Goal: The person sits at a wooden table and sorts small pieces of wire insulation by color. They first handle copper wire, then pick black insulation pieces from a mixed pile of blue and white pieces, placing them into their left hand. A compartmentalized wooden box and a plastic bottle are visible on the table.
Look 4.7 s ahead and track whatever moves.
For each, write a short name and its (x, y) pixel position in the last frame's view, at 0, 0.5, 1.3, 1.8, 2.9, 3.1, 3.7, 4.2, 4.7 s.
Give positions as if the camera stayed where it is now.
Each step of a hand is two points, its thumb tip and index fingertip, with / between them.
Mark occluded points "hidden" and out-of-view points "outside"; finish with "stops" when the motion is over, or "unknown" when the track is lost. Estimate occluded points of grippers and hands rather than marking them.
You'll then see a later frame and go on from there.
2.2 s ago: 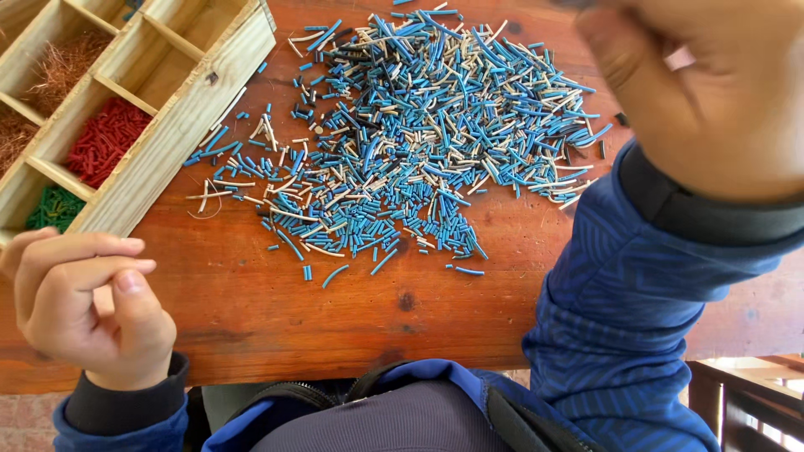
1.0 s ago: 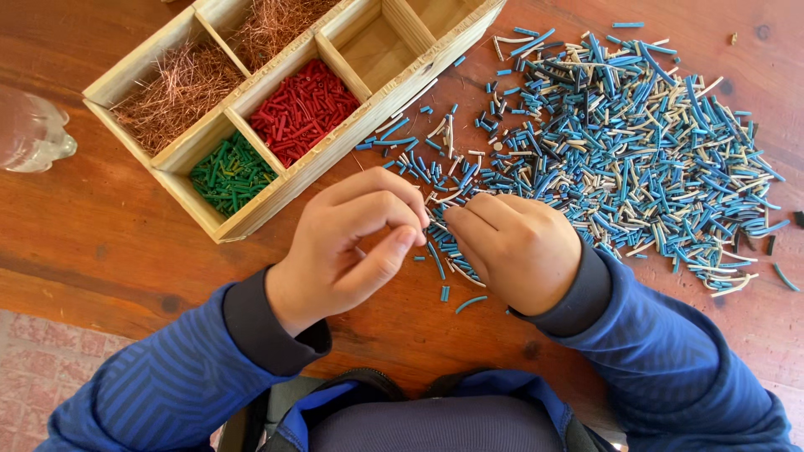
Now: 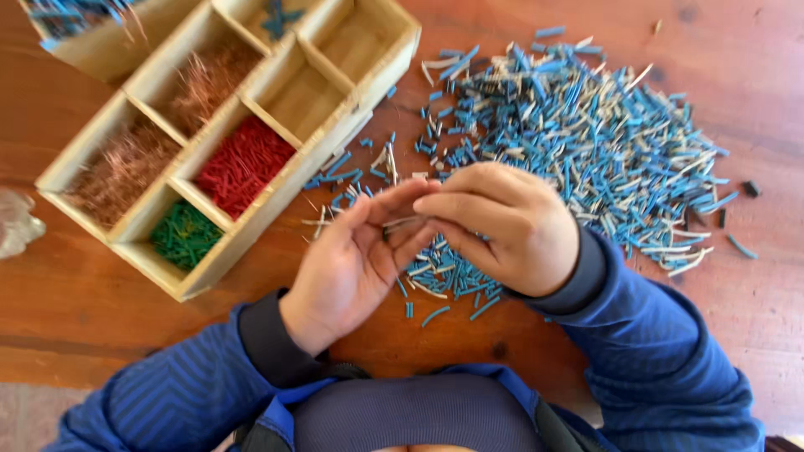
metal tweezers: (415, 218) (421, 225) (432, 236) (516, 172) (445, 192) (452, 206) (467, 200) (458, 201) (455, 204)
bunch of black insulation pieces: (386, 234) (359, 225) (372, 244) (355, 221) (346, 222) (377, 240) (365, 231) stops
left hand: (367, 194)/(420, 184) (333, 198)/(387, 171) (364, 217)/(413, 208) (344, 202)/(385, 190) (333, 200)/(364, 201) (365, 217)/(409, 210) (356, 207)/(400, 196) (356, 205)/(398, 203) (360, 209)/(398, 204)
right hand: (438, 220)/(423, 205) (436, 265)/(452, 268) (451, 230)/(434, 226) (521, 168)/(507, 160) (457, 176)/(449, 174) (464, 192)/(458, 190) (470, 191)/(462, 191) (460, 201)/(456, 200) (463, 202)/(452, 201)

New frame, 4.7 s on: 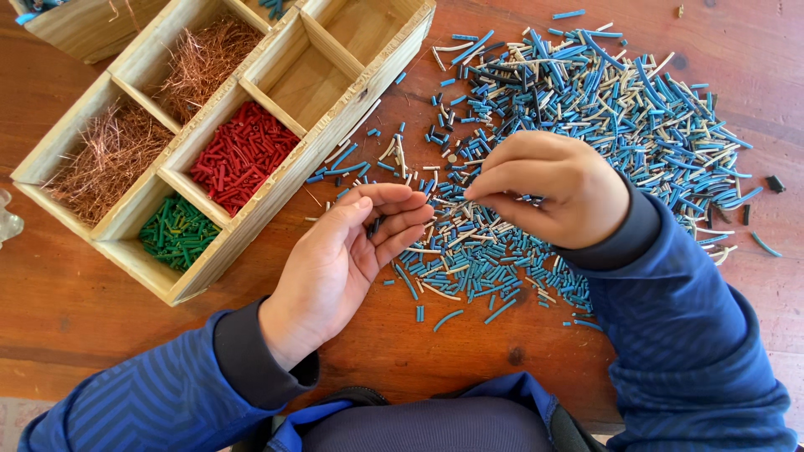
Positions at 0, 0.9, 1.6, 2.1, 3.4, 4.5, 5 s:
metal tweezers: (472, 197) (494, 150) (480, 205) (507, 160) (566, 176) (504, 237) (514, 282)
bunch of black insulation pieces: (373, 227) (393, 241) (395, 244) (398, 248) (408, 254) (380, 224) (427, 286)
left hand: (369, 202)/(410, 197) (389, 214)/(431, 218) (395, 219)/(435, 223) (394, 219)/(433, 229) (400, 226)/(443, 229) (354, 201)/(392, 194) (422, 261)/(465, 271)
right hand: (481, 195)/(469, 193) (496, 142)/(488, 143) (492, 188)/(481, 186) (505, 159)/(495, 158) (540, 192)/(537, 182) (506, 244)/(499, 237) (523, 288)/(516, 281)

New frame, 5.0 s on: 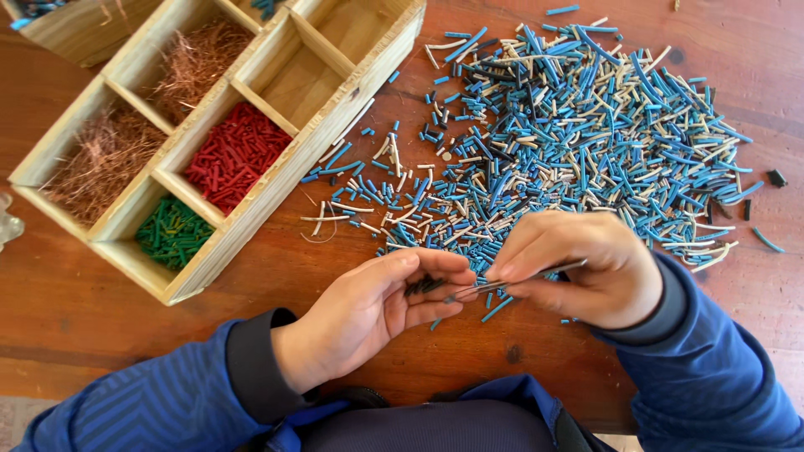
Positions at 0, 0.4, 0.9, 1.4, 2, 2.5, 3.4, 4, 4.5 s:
metal tweezers: (509, 280) (483, 205) (324, 167) (351, 157) (366, 181) (364, 153) (354, 181) (412, 259) outside
bunch of black insulation pieces: (423, 285) (401, 302) (363, 322) (366, 323) (329, 253) (346, 295) (351, 286) (367, 275) (434, 276)
left hand: (418, 260)/(462, 270) (391, 268)/(437, 279) (360, 299)/(406, 308) (367, 302)/(410, 308) (319, 226)/(370, 221) (350, 264)/(384, 276) (347, 250)/(398, 268) (353, 243)/(401, 241) (422, 249)/(462, 239)
right hand: (517, 286)/(510, 279) (472, 210)/(468, 195) (324, 171)/(318, 171) (341, 165)/(334, 166) (372, 187)/(370, 178) (360, 170)/(360, 161) (353, 192)/(341, 190) (425, 266)/(418, 256) outside

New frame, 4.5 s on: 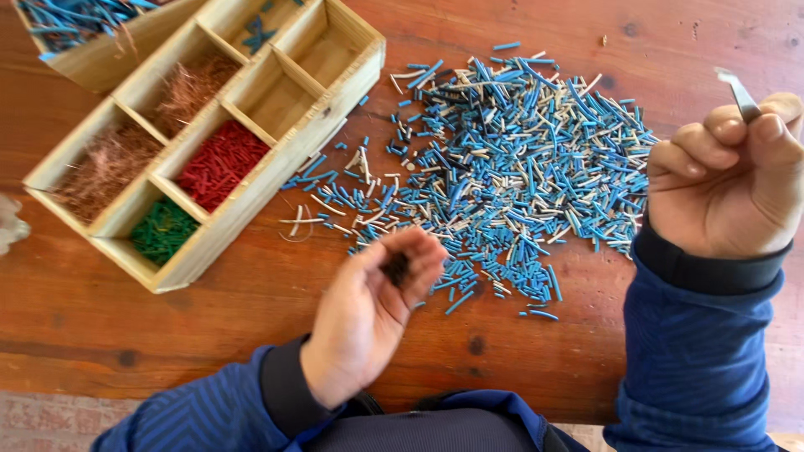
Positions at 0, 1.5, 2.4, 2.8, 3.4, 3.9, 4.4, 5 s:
metal tweezers: (746, 103) (469, 166) (463, 208) (443, 184) (449, 179) (441, 201) (439, 158) (439, 146)
bunch of black insulation pieces: (396, 267) (347, 222) (375, 247) (369, 244) (365, 239) (365, 240) (375, 247) (364, 236)
left hand: (384, 243)/(420, 234) (335, 207)/(368, 193) (362, 221)/(410, 219) (360, 217)/(403, 215) (353, 213)/(392, 209) (354, 214)/(392, 209) (366, 220)/(407, 219) (358, 213)/(395, 208)
right hand: (764, 128)/(767, 127) (471, 164)/(465, 165) (472, 194)/(462, 192) (439, 200)/(432, 194) (448, 179)/(447, 178) (453, 193)/(441, 186) (440, 159)/(435, 156) (442, 140)/(439, 140)

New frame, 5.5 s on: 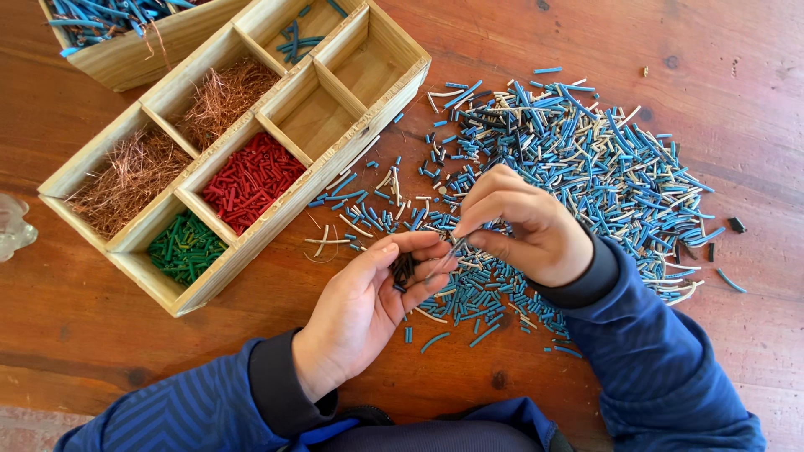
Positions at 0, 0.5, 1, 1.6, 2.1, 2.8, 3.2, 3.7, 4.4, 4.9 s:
metal tweezers: (455, 249) (499, 145) (492, 148) (458, 222) (464, 160) (478, 139) (469, 155) (480, 196) (483, 238) (458, 267)
bunch of black insulation pieces: (403, 269) (397, 254) (396, 251) (401, 253) (401, 259) (403, 262) (404, 263) (401, 262) (408, 267) (397, 249)
left hand: (396, 245)/(434, 239) (389, 231)/(430, 224) (384, 223)/(426, 221) (387, 222)/(432, 220) (394, 232)/(433, 229) (400, 236)/(438, 234) (401, 238)/(440, 237) (396, 239)/(435, 233) (405, 241)/(445, 236) (421, 249)/(428, 241)
right hand: (480, 230)/(468, 230) (504, 140)/(501, 141) (496, 146)/(494, 147) (475, 207)/(465, 203) (475, 158)/(465, 154) (487, 139)/(476, 137) (479, 153)/(467, 151) (496, 180)/(486, 182) (515, 222)/(497, 226) (475, 274)/(459, 285)

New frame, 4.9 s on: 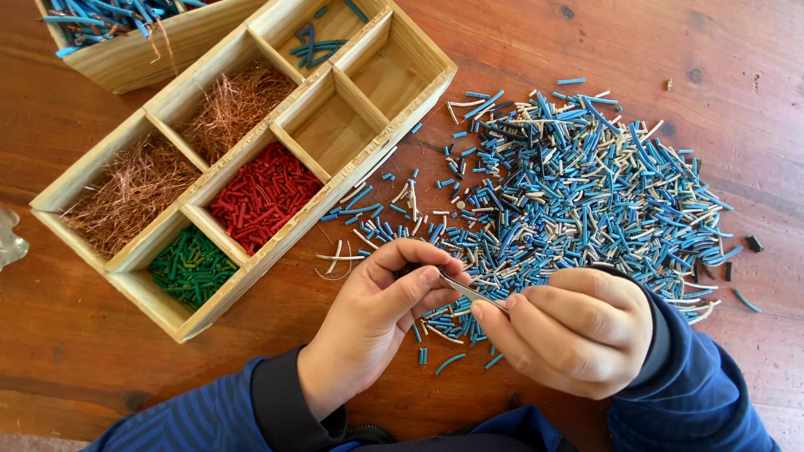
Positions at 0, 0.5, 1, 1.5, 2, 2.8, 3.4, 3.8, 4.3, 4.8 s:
metal tweezers: (477, 296) (485, 310) (310, 282) (273, 262) (517, 147) (476, 143) (505, 216) (467, 223) (483, 182) (498, 204)
bunch of black insulation pieces: (410, 271) (425, 300) (448, 333) (455, 331) (422, 289) (428, 291) (397, 252) (401, 259) stops
single small dark insulation piece: hidden hidden (311, 285) (289, 274) stops
left hand: (435, 272)/(442, 263) (435, 279)/(456, 275) (453, 292)/(492, 312) (463, 305)/(498, 324) (425, 258)/(460, 273) (425, 263)/(458, 274) (382, 222)/(428, 218) (389, 228)/(435, 224) (392, 242)/(428, 228) (390, 244)/(427, 228)
right hand: (496, 304)/(478, 315) (518, 333)/(501, 341) (330, 269)/(318, 274) (303, 272)/(294, 264) (525, 145)/(512, 133) (495, 138)/(480, 134) (530, 192)/(516, 195) (496, 219)/(478, 213) (496, 180)/(483, 176) (516, 186)/(505, 184)

